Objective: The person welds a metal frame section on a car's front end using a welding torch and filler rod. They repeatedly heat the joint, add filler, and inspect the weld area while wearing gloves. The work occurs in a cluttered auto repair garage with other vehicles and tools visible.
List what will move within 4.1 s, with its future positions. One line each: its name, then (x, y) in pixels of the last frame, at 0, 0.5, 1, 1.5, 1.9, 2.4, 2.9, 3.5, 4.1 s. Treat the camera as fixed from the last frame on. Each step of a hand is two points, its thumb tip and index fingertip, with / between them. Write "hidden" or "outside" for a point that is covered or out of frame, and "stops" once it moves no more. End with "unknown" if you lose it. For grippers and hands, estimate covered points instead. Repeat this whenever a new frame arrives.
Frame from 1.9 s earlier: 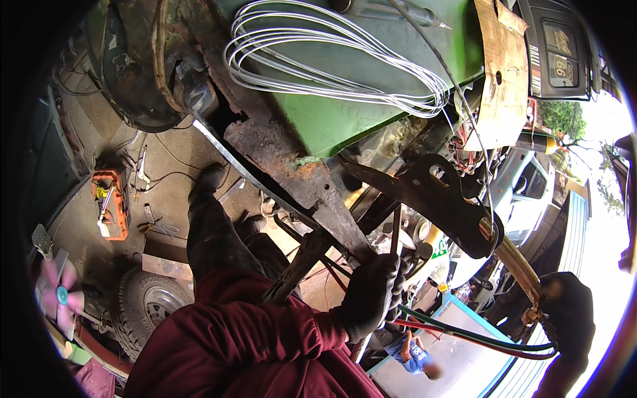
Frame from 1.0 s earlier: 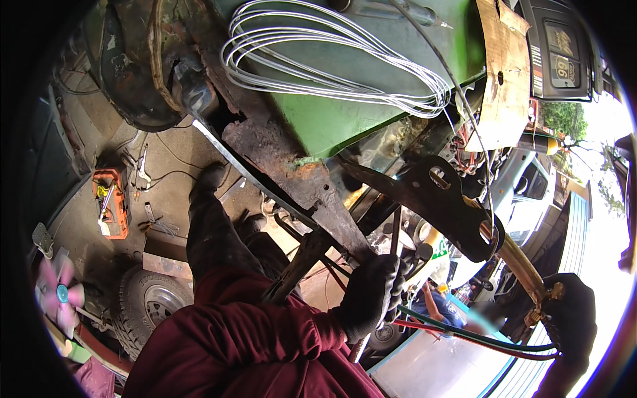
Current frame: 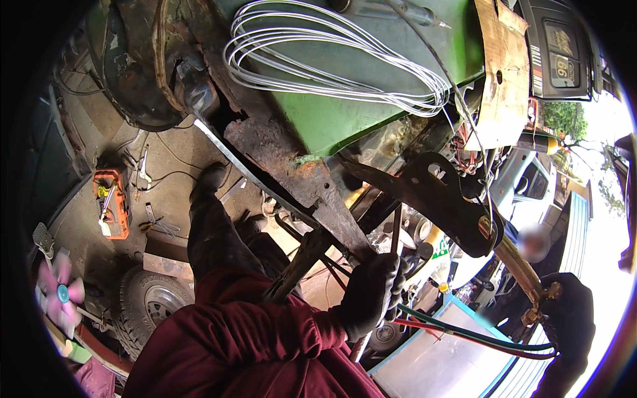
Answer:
brass gas welding torch: (517, 264) (519, 262) (519, 261) (518, 261) (522, 257) (523, 258) (509, 288) (481, 300) (462, 290)
long flat steel file: (395, 243) (395, 243) (395, 243) (395, 244) (396, 242) (394, 243) (392, 242) (390, 237) (365, 268)
left hand: (395, 256)/(404, 270) (394, 254)/(405, 271) (396, 258)/(405, 269) (395, 255)/(403, 270) (395, 257)/(405, 270) (393, 252)/(402, 274) (393, 253)/(402, 268) (392, 252)/(396, 267) (364, 292)/(375, 279)
right hand: (544, 314)/(543, 288) (551, 309)/(550, 287) (547, 308)/(547, 284) (547, 309)/(546, 286) (552, 314)/(553, 291) (548, 328)/(548, 310) (508, 354)/(519, 338) (468, 365)/(465, 355) (447, 355)/(448, 342)

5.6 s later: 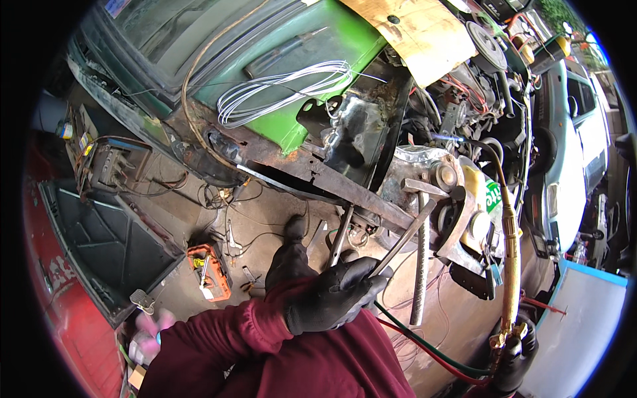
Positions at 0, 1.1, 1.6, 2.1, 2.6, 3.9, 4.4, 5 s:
brass gas welding torch: (512, 254) (229, 319) (190, 268) (190, 260) (194, 260) (197, 260) stops
metal-handled hammer: (422, 244) (422, 244) (427, 230) (413, 225) (416, 224) (421, 227) (445, 218) (446, 235)
long flat steel file: (400, 244) (221, 277) (177, 231) (181, 225) (184, 224) (188, 225) (190, 223) (185, 227)
left hand: (365, 252)/(390, 277) (224, 303)/(243, 313) (183, 250)/(195, 258) (186, 242)/(195, 250) (191, 243)/(199, 251) stops
right hand: (514, 338)/(510, 321) (295, 377)/(308, 341) (414, 275)/(427, 253) (408, 268)/(424, 241) (414, 272)/(431, 243) (420, 281)/(434, 247) (433, 276)/(457, 247) (433, 288)/(449, 258)

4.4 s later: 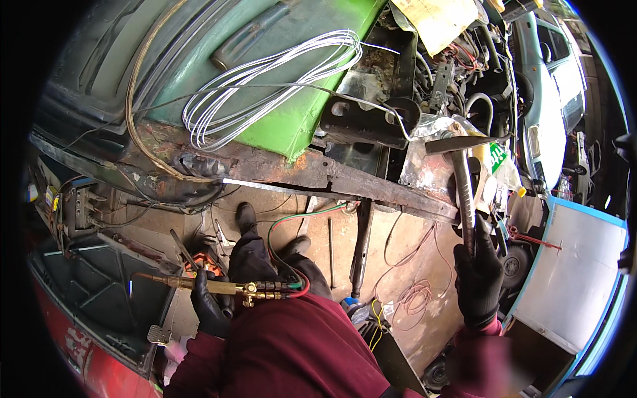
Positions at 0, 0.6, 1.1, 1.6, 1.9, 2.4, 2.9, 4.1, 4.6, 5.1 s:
brass gas welding torch: (209, 287) (209, 285) (223, 291) (217, 280) (213, 278) (213, 279) (218, 280) (220, 280) (222, 283) (219, 294)
metal-handled hammer: (464, 194) (471, 214) (432, 226) (436, 225) (432, 229) (427, 219) (427, 202) (455, 214) (452, 200) (480, 197)
long flat steel file: (184, 251) (180, 257) (197, 268) (193, 255) (189, 254) (192, 253) (194, 257) (187, 258) (187, 267) (186, 278)
left hand: (197, 270)/(209, 276) (193, 272)/(206, 275) (206, 278)/(221, 286) (204, 267)/(213, 271) (198, 265)/(209, 270) (202, 265)/(214, 272) (203, 266)/(215, 271) (197, 268)/(209, 269) (197, 276)/(208, 276) (197, 287)/(211, 286)
right hand: (458, 252)/(477, 220) (463, 267)/(471, 232) (425, 274)/(424, 232) (427, 280)/(431, 238) (424, 279)/(427, 241) (424, 266)/(435, 217) (432, 251)/(432, 213) (468, 262)/(466, 225) (459, 251)/(472, 216) (471, 230)/(486, 209)

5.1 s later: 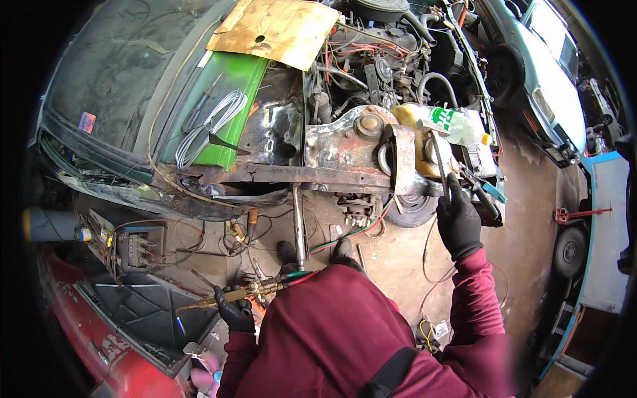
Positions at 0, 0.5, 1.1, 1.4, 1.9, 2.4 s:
brass gas welding torch: (231, 297) (230, 302) (245, 304) (232, 300) (227, 299) (352, 252)
metal-handled hammer: (440, 164) (438, 163) (439, 182) stops
long flat steel file: (205, 281) (203, 286) (239, 281) (221, 275) (216, 269) (254, 270)
left hand: (213, 288)/(226, 290) (213, 294)/(226, 296) (227, 293)/(245, 292) (230, 288)/(246, 289) (219, 285)/(241, 288) (257, 298)/(270, 294)
right hand: (443, 201)/(452, 175) (442, 201)/(455, 173) (335, 301)/(318, 273) (301, 317)/(290, 281) (290, 335)/(285, 303) (421, 335)/(409, 295)

